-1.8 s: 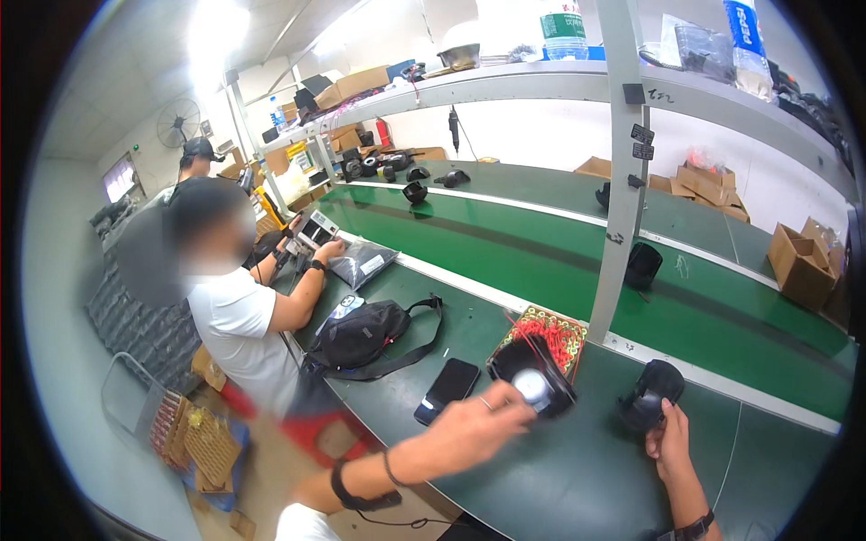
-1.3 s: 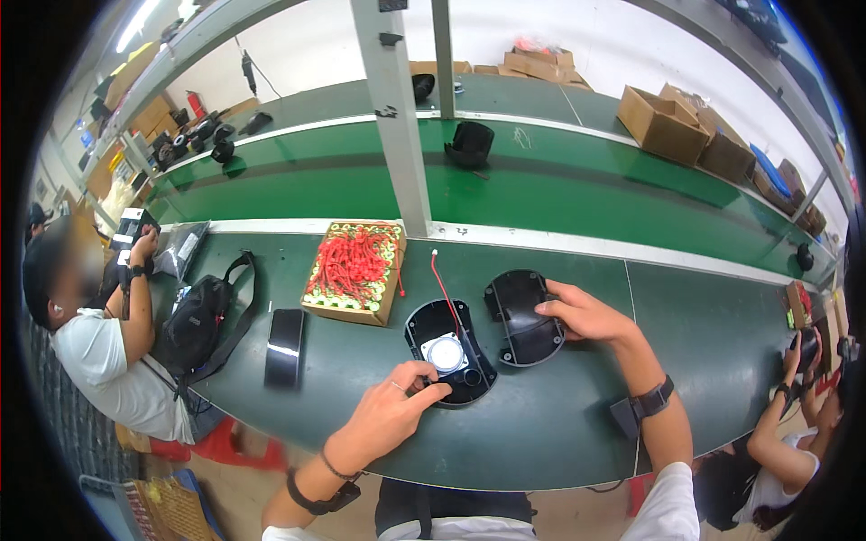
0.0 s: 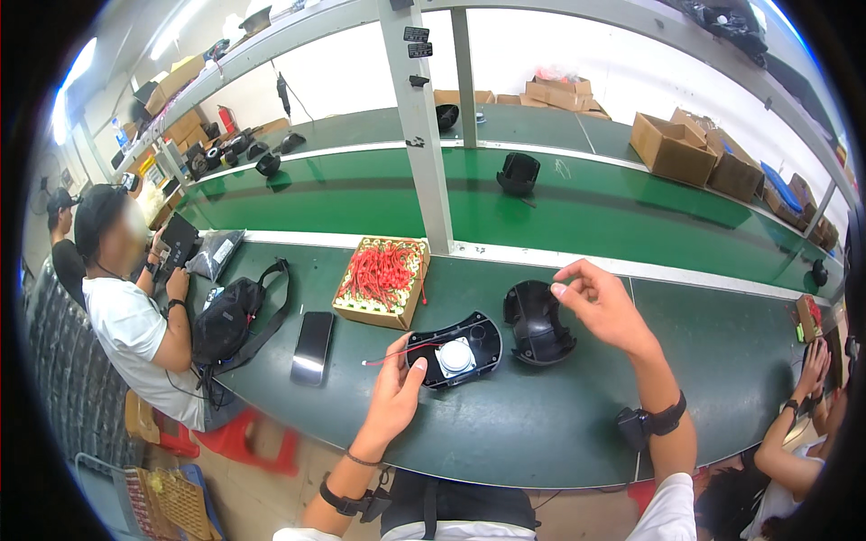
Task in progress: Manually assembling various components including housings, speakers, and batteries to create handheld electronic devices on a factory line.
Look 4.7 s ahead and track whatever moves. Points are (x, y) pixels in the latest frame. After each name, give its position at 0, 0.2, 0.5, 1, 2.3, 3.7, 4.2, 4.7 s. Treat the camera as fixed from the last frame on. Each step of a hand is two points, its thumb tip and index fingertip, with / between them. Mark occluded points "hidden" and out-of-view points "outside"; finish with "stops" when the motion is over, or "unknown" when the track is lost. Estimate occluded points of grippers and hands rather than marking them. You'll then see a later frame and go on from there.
black housing with speaker and red wire: (455, 352) (457, 354) (451, 363) (453, 366) (445, 370) (434, 371) (409, 373) (409, 373)
green battery with red lead: hidden hidden hidden hidden hidden (409, 281) (422, 324) (427, 384)
left hand: (421, 361)/(411, 331) (429, 376)/(413, 341) (427, 441)/(397, 381) (439, 396)/(410, 350) (451, 403)/(409, 354) (451, 401)/(409, 353) (449, 411)/(382, 355) (409, 407)/(409, 384)
right hand: (556, 289)/(560, 282) (539, 310)/(547, 297) (499, 358)/(511, 329) (483, 376)/(486, 327) (398, 283)/(409, 281) (407, 250)/(413, 254) (412, 329)/(410, 304) (412, 399)/(415, 361)

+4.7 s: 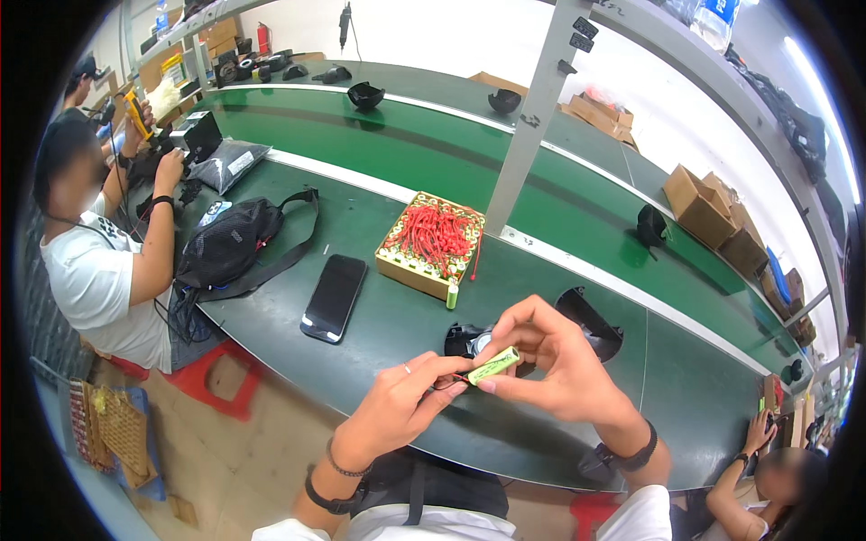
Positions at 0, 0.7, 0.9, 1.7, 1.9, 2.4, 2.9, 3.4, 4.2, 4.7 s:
black housing with speaker and red wire: (476, 345) (476, 345) (475, 356) (487, 348) (487, 348) (487, 345) (481, 346) (489, 356) (497, 364) (503, 361)
green battery with red lead: (494, 365) (527, 322) (505, 354) (486, 378) (486, 375) (484, 378) (486, 382) (476, 378) (447, 352) (453, 348)
left hand: (460, 386)/(467, 362) (471, 397)/(434, 318) (485, 397)/(454, 318) (483, 404)/(471, 327) (482, 402)/(471, 329) (479, 407)/(472, 328) (479, 407)/(469, 331) (481, 404)/(468, 327) (426, 365)/(436, 341) (436, 354)/(420, 357)
right hand: (487, 380)/(497, 340) (520, 345)/(500, 312) (494, 364)/(480, 338) (495, 390)/(487, 368) (501, 387)/(493, 369) (500, 393)/(493, 376) (491, 395)/(492, 384) (509, 397)/(494, 336) (488, 413)/(508, 342) (479, 408)/(512, 341)

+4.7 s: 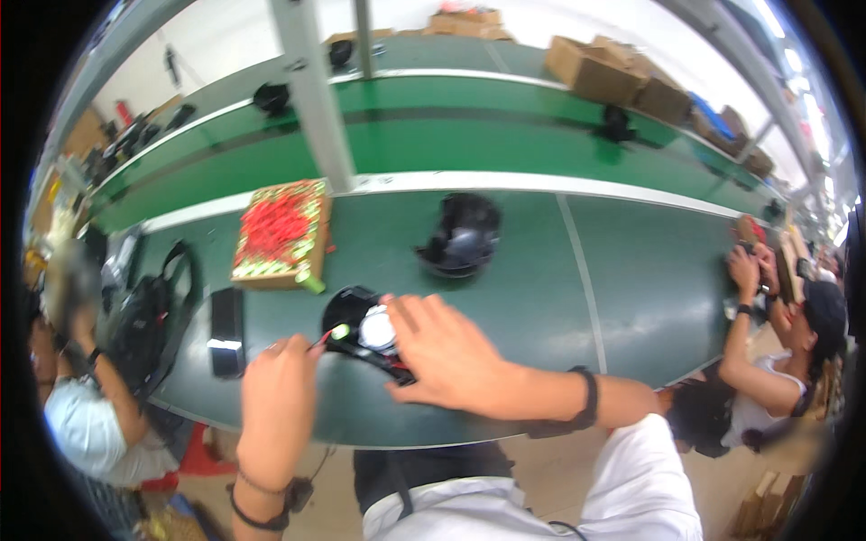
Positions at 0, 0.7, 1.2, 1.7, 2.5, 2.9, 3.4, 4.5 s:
green battery with red lead: (340, 331) (346, 329) (350, 336) (351, 332) (351, 327) (351, 325) (356, 324) (364, 318)
left hand: (316, 349)/(303, 358) (355, 366)/(354, 366) (361, 374)/(377, 382) (349, 379)/(346, 366) (354, 367)/(345, 351) (352, 353)/(345, 344) (357, 354)/(349, 346) (362, 340)/(346, 287)
right hand: (396, 381)/(395, 298) (406, 379)/(400, 296) (410, 376)/(401, 300) (408, 373)/(349, 324) (399, 383)/(349, 335) (397, 382)/(351, 334) (401, 382)/(357, 336) (407, 379)/(363, 329)

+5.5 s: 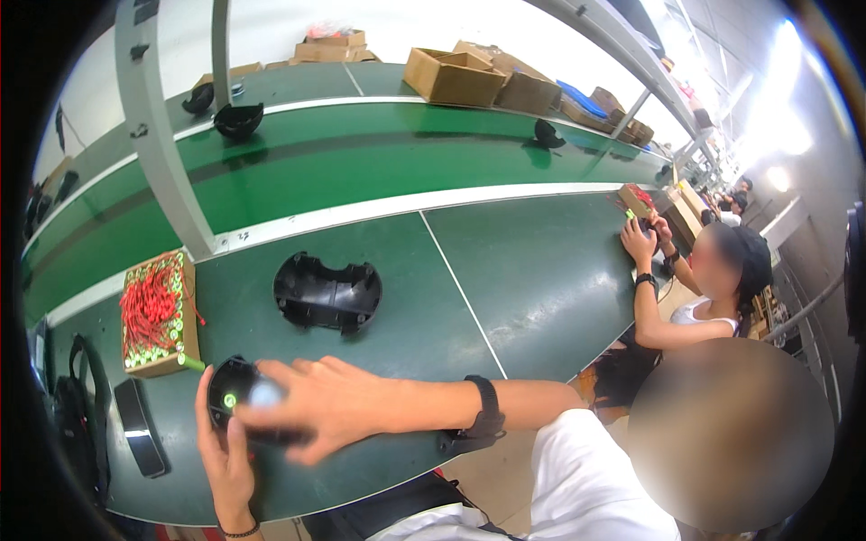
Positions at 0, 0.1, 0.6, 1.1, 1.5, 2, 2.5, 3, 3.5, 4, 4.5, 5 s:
black housing with speaker and red wire: (252, 403) (254, 400) (283, 391) (286, 393) (277, 386) (275, 380) (277, 372) (268, 373) (265, 371) (259, 369) (246, 380) (253, 359)
green battery with red lead: (230, 400) (229, 398) (255, 371) (275, 371) (260, 366) (255, 352) (259, 337) (257, 340) (258, 335) (249, 340) (230, 353) (253, 336)
empty black plastic shell: (238, 122) (238, 122) (238, 122) (260, 117) (283, 112) (373, 240) stops
left hand: (235, 418)/(212, 370) (232, 413)/(213, 366) (255, 390)/(243, 338) (274, 390)/(268, 338) (263, 385)/(258, 333) (255, 366)/(252, 330) (248, 351)/(256, 319) (253, 353)/(255, 316) (252, 349)/(249, 319) (248, 357)/(231, 316) (226, 367)/(210, 325) (257, 359)/(220, 309)
right hand: (301, 450)/(242, 414) (301, 447)/(242, 409) (295, 403)/(266, 319) (288, 143)/(271, 136) (312, 144)/(312, 128) (411, 288)/(418, 277) (514, 183)/(557, 173) (344, 313)/(342, 270) (353, 332)/(342, 286) (329, 391)/(308, 369) (309, 407)/(299, 394) (328, 407)/(328, 396)

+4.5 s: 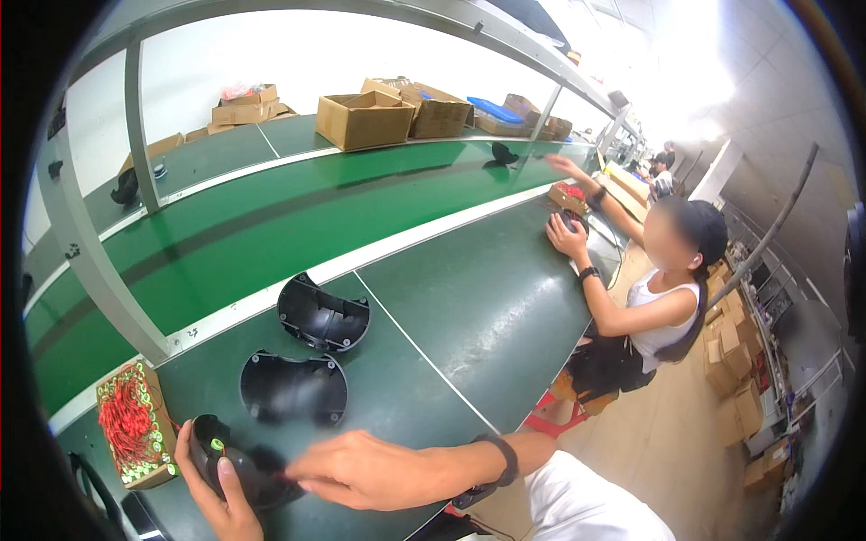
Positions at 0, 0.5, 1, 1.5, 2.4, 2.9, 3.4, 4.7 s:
black housing with speaker and red wire: (241, 468) (242, 448) (246, 449) (245, 449) (236, 449) (223, 445) (225, 444) (230, 442)
green battery with red lead: (218, 445) (235, 425) (243, 430) (244, 430) (233, 429) (210, 420) (211, 420) (196, 421)
left hand: (219, 460)/(191, 421) (246, 447)/(196, 405) (251, 453)/(201, 408) (254, 455)/(202, 409) (248, 449)/(190, 411) (221, 435)/(169, 406) (223, 437)/(171, 407) (200, 440)/(167, 405)
right hand: (309, 484)/(296, 473) (326, 478)/(324, 468) (308, 464)/(293, 452) (304, 463)/(309, 459) (302, 477)/(309, 482) (286, 478)/(275, 464) (292, 482)/(269, 453) (290, 512)/(264, 473)

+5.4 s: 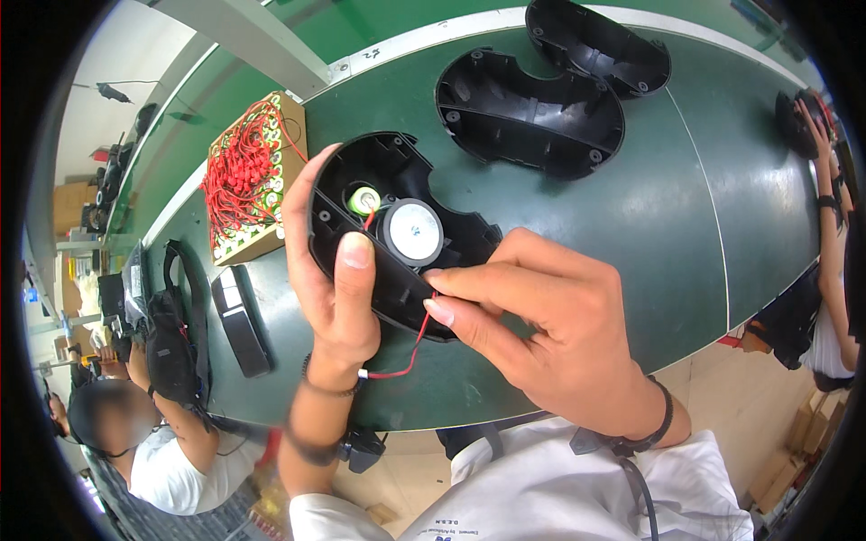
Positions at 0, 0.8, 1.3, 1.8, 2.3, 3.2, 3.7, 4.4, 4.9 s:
black housing with speaker and red wire: (399, 233) (404, 242) (400, 252) (415, 235) (415, 237) (421, 241) (425, 223) (435, 217) (400, 225)
green battery with red lead: (364, 202) (371, 216) (371, 233) (405, 210) (409, 197) (402, 197) (411, 161) (441, 156) (410, 166)
left hand: (355, 231)/(328, 159) (369, 253)/(331, 158) (370, 282)/(321, 159) (403, 244)/(349, 160) (407, 227)/(369, 156) (403, 229)/(358, 172) (410, 184)/(377, 145) (433, 177)/(405, 128) (400, 181)/(380, 136)
right hand: (443, 311)/(438, 276) (460, 336)/(458, 308) (460, 331)/(456, 318) (459, 305)/(471, 290) (455, 296)/(477, 285) (424, 315)/(466, 268) (423, 308)/(476, 238) (433, 293)/(473, 248) (574, 116)/(606, 63)

